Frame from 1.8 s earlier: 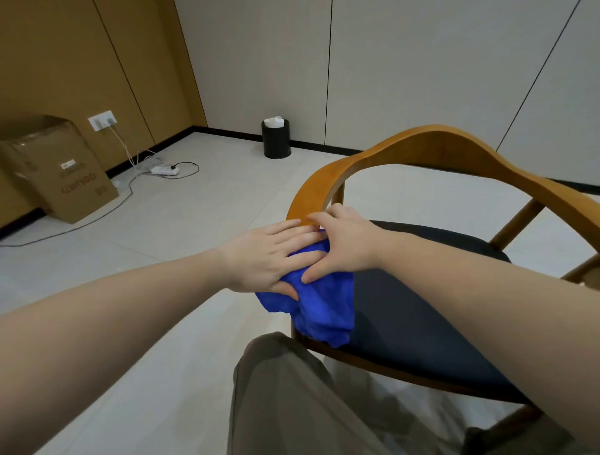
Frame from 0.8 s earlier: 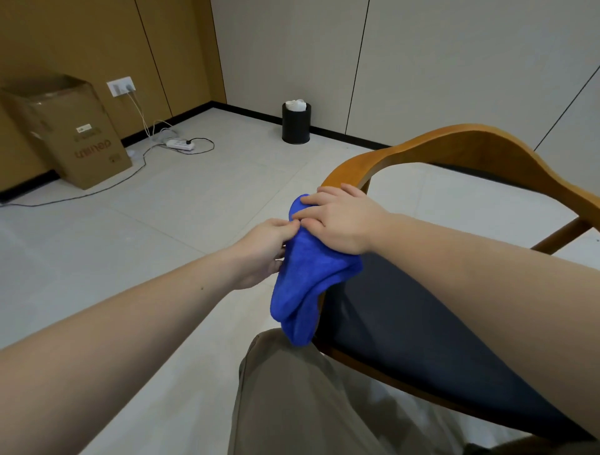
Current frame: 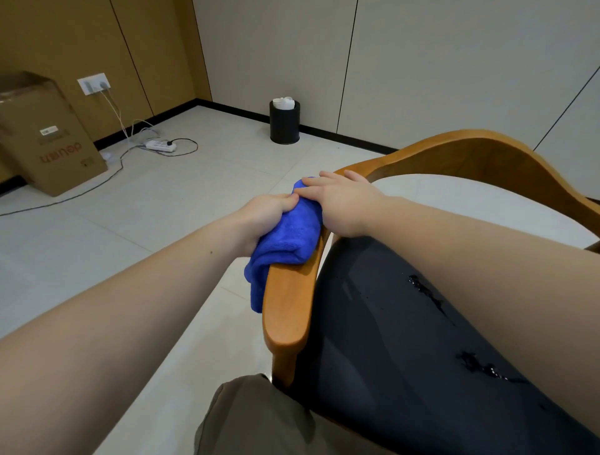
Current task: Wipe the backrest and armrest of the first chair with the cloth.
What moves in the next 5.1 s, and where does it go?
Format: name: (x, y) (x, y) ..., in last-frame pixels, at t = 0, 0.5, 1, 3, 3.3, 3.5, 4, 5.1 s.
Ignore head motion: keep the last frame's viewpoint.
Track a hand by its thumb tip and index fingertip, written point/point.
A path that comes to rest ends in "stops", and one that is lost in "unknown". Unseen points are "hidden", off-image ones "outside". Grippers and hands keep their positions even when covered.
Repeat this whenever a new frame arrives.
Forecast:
blue cloth: (288, 236) (307, 198) (338, 179) hidden hidden (579, 217) outside outside
left hand: (299, 196)/(305, 208) (328, 171)/(324, 189) (359, 145)/(348, 165) unknown
right hand: (322, 209)/(292, 188) (340, 180)/(321, 164) (380, 162)/(365, 154) unknown

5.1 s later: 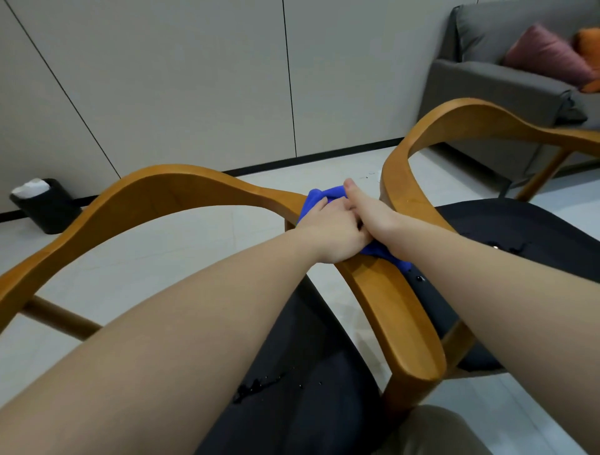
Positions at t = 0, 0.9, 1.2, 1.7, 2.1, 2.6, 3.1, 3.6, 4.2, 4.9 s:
blue cloth: (352, 225) (374, 267) (394, 282) (432, 319) (431, 392) (403, 425) (414, 402) (410, 401) (401, 400) (406, 401)
left hand: (367, 221)/(365, 224) (362, 253)/(381, 246) (384, 278)/(395, 272) (405, 329)/(403, 269) (386, 395)/(387, 347) (369, 399)/(389, 403) (375, 392)/(370, 383) (419, 426)/(412, 366) (408, 411)/(404, 394) (386, 351)/(411, 365)
right hand: (346, 180)/(336, 206) (382, 256)/(377, 248) (404, 277)/(398, 274) (445, 327)/(451, 309) (406, 407)/(463, 377) (395, 422)/(463, 375) (411, 415)/(440, 374) (385, 398)/(417, 351) (377, 400)/(390, 388) (381, 415)/(463, 347)

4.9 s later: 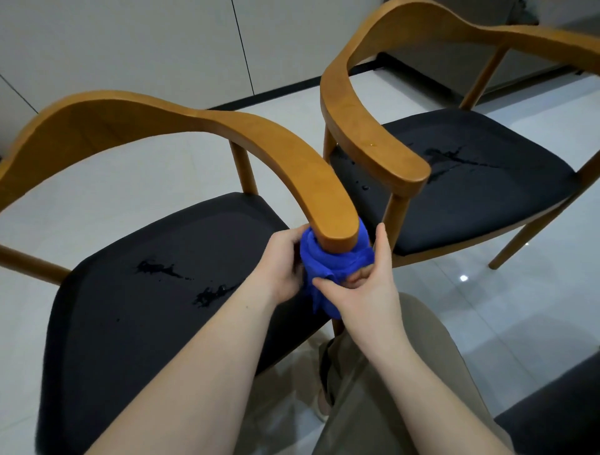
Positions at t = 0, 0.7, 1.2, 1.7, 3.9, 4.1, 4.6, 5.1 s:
blue cloth: (335, 265) (334, 275) (335, 280) (348, 285) (235, 158) (239, 162) (246, 168) (234, 159)
left hand: (321, 234)/(338, 238) (309, 247)/(321, 246) (327, 291)/(335, 254) (344, 289)/(339, 234) (238, 167)/(218, 137) (247, 166)/(229, 138) (251, 176)/(240, 159) (224, 133)/(233, 140)
right hand: (312, 276)/(379, 217) (322, 266)/(345, 252) (337, 270)/(357, 250) (363, 254)/(367, 257) (252, 155)/(248, 155) (254, 160)/(250, 160) (255, 172)/(248, 169) (219, 166)/(239, 149)

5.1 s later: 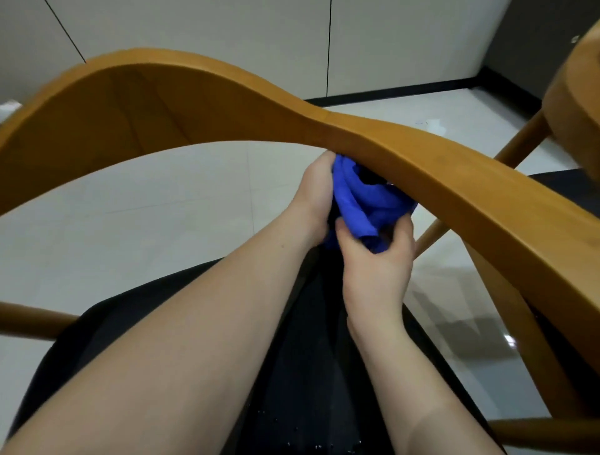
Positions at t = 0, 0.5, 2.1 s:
blue cloth: (367, 205) (364, 209) outside
left hand: (355, 155)/(373, 170) (367, 182)/(359, 195) outside
right hand: (345, 216)/(385, 191) (366, 223)/(362, 220) (24, 328)/(4, 322)

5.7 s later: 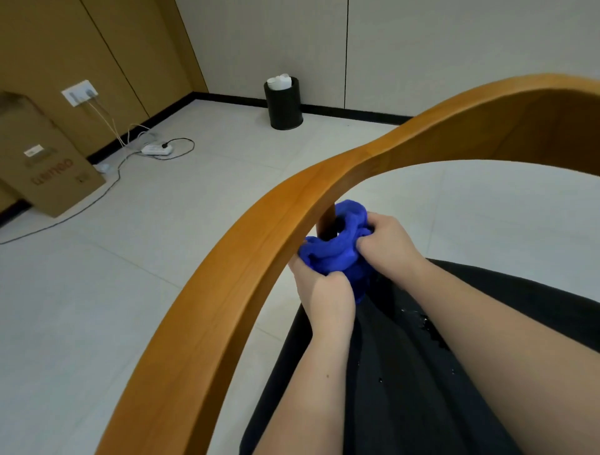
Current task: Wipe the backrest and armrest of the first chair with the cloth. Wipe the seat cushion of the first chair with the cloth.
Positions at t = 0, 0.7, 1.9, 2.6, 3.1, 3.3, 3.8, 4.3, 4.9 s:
blue cloth: (339, 250) (387, 349) outside outside outside outside outside outside outside
left hand: (335, 265)/(311, 238) (370, 380)/(346, 324) outside outside outside outside outside outside outside
right hand: (363, 240)/(344, 234) (432, 338)/(397, 335) outside outside outside outside outside outside outside

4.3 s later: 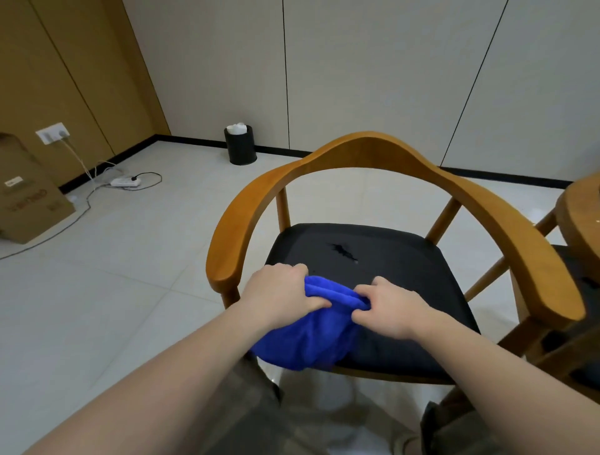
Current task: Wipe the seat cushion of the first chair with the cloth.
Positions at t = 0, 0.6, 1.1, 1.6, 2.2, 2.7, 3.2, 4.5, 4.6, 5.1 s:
blue cloth: (311, 324) (325, 280) (324, 205) (314, 222) (312, 226) (303, 238) (295, 258) (295, 310) (297, 314) (293, 325)
left hand: (333, 294)/(308, 285) (326, 262)/(319, 258) (307, 184)/(314, 182) (291, 233)/(295, 225) (282, 241)/(283, 238) (275, 258)/(279, 253) (269, 286)/(270, 281) (273, 351)/(278, 336) (276, 358)/(280, 344) (294, 318)/(296, 313)
right hand: (354, 312)/(356, 309) (330, 272)/(332, 264) (326, 196)/(329, 196) (308, 238)/(308, 231) (305, 245)/(291, 228) (297, 258)/(283, 244) (290, 282)/(278, 269) (296, 348)/(280, 325) (305, 353)/(284, 331) (330, 319)/(323, 324)

